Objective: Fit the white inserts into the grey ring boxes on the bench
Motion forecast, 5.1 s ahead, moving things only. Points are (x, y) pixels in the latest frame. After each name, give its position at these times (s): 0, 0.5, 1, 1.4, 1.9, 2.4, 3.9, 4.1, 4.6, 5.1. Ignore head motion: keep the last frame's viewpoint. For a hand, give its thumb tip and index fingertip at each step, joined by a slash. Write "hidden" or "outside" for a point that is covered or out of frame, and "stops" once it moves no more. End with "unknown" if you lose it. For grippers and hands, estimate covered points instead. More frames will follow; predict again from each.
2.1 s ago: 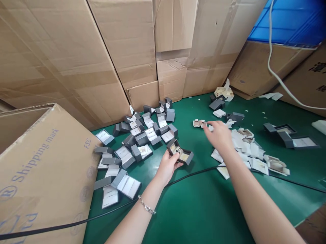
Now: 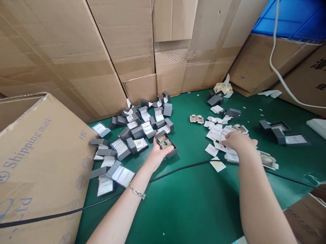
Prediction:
grey ring box: (166, 144) (168, 144) (171, 144) (170, 144) (175, 144) (171, 142) (170, 143) (171, 143) (170, 146) (174, 147)
white lid insert: hidden (188, 130) (174, 143) (173, 143) (174, 146) (171, 144) (170, 146) (170, 145) (170, 147) (172, 145)
left hand: (173, 146)/(160, 133) (168, 147)/(164, 135) (170, 143)/(165, 138) (169, 141)/(169, 139) (174, 145)/(171, 138) (172, 145)/(169, 138) (169, 142)/(169, 138) (170, 142)/(169, 139) (170, 142)/(169, 139) (174, 152)/(173, 140)
right hand: (221, 141)/(226, 140) (191, 129)/(190, 134) (174, 143)/(173, 148) (172, 146)/(175, 152) (179, 147)/(178, 152) (177, 144)/(175, 144) (172, 142)/(176, 144) (172, 143)/(176, 143) (171, 145)/(173, 141) (175, 142)/(175, 144)

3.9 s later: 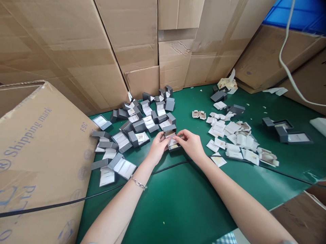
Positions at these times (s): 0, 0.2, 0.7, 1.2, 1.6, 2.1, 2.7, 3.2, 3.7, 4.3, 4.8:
grey ring box: (172, 138) (172, 137) (171, 141) (175, 141) (172, 139) (177, 131) (178, 132) (174, 131) (178, 133) stops
white lid insert: (172, 140) (171, 139) (171, 142) (174, 140) (170, 137) (176, 130) (178, 132) (174, 130) (179, 132) stops
flat white insert card: (213, 146) (213, 146) (213, 146) (213, 146) (213, 146) (213, 146) (213, 146) (213, 146) (204, 147) stops
left hand: (171, 137)/(170, 133) (171, 137)/(170, 133) (171, 137)/(171, 134) (175, 147)/(174, 135) (172, 145)/(171, 135) (175, 137)/(173, 127) (180, 132)/(178, 128) (175, 130)/(176, 125) (178, 135)/(180, 128) stops
right hand: (174, 137)/(177, 139) (174, 137)/(177, 138) (173, 139)/(174, 136) (177, 136)/(176, 139) (175, 135)/(175, 138) (178, 128)/(178, 133) (184, 130)/(184, 130) (223, 145)/(223, 142) (209, 150)/(212, 146) (190, 131)/(179, 125) (191, 134)/(182, 129)

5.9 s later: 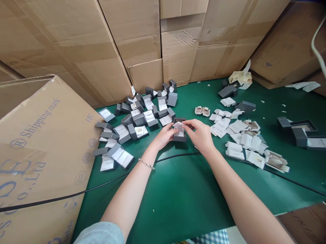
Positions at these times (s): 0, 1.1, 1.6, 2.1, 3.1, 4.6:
folded white ring insert: hidden hidden hidden hidden (196, 112) (177, 128)
left hand: (179, 129)/(181, 126) (179, 132)/(181, 125) (179, 132)/(180, 124) (178, 129)/(180, 124) (177, 126)/(173, 119) (176, 127)/(178, 127)
right hand: (185, 126)/(181, 125) (186, 125)/(181, 125) (196, 121)/(192, 123) (218, 118)/(224, 120) (199, 118)/(200, 108) (179, 134)/(176, 121)

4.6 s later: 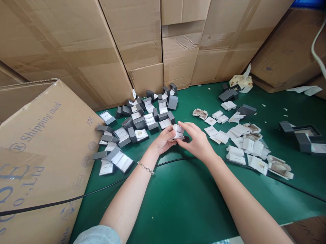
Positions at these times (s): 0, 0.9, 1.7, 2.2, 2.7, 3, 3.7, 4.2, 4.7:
folded white ring insert: (177, 131) (178, 133) (178, 133) (179, 132) (180, 134) (178, 133) (179, 133) (183, 133) (184, 134)
left hand: (176, 131)/(178, 131) (176, 131)/(181, 129) (177, 127)/(177, 128) (176, 127)/(176, 131) (176, 129)/(178, 133) (173, 127)/(181, 131) (176, 130)/(180, 130) (183, 132)/(182, 130) (185, 136)/(182, 134)
right hand: (179, 138)/(176, 124) (180, 139)/(176, 129) (181, 132)/(179, 126) (176, 136)/(177, 124) (179, 136)/(176, 129) (178, 136)/(177, 125) (179, 137)/(176, 126) (183, 138)/(179, 128) (185, 138)/(182, 130)

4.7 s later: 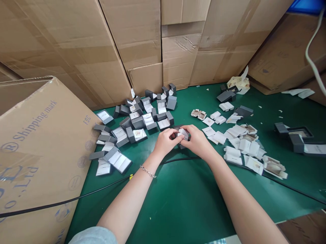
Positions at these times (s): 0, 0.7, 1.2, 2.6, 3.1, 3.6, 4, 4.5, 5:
grey ring box: (182, 138) (184, 130) (187, 130) (178, 126) (179, 127) (183, 126) stops
left hand: (184, 136)/(181, 134) (181, 141)/(182, 134) (182, 137)/(184, 133) (177, 135)/(176, 135) (178, 135)/(179, 136) (179, 135)/(182, 133) (179, 135)/(180, 135) (174, 131)/(176, 135) (176, 132)/(176, 135)

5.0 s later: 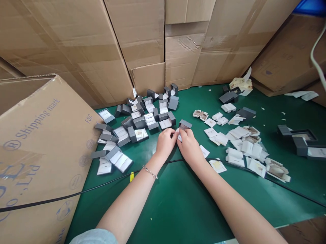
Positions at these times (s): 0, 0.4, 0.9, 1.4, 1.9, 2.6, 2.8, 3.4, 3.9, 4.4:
folded white ring insert: (179, 134) (180, 133) (181, 133) (184, 128) (182, 129) (179, 139) (179, 140) (175, 137) (175, 140) (174, 130)
left hand: (177, 132)/(177, 135) (178, 132)/(179, 136) (179, 133)/(181, 135) (179, 133)/(185, 131) (178, 132)/(178, 125) (176, 136)/(187, 131) (181, 139)/(186, 137) (174, 129)/(182, 135) (173, 131)/(183, 137) (167, 122)/(177, 121)
right hand: (180, 138)/(178, 130) (180, 138)/(179, 129) (181, 137)/(179, 127) (184, 134)/(183, 125) (187, 132)/(185, 130) (188, 140)/(184, 139) (188, 141)/(182, 138) (179, 137)/(176, 130) (178, 140)/(174, 132) (172, 140)/(180, 140)

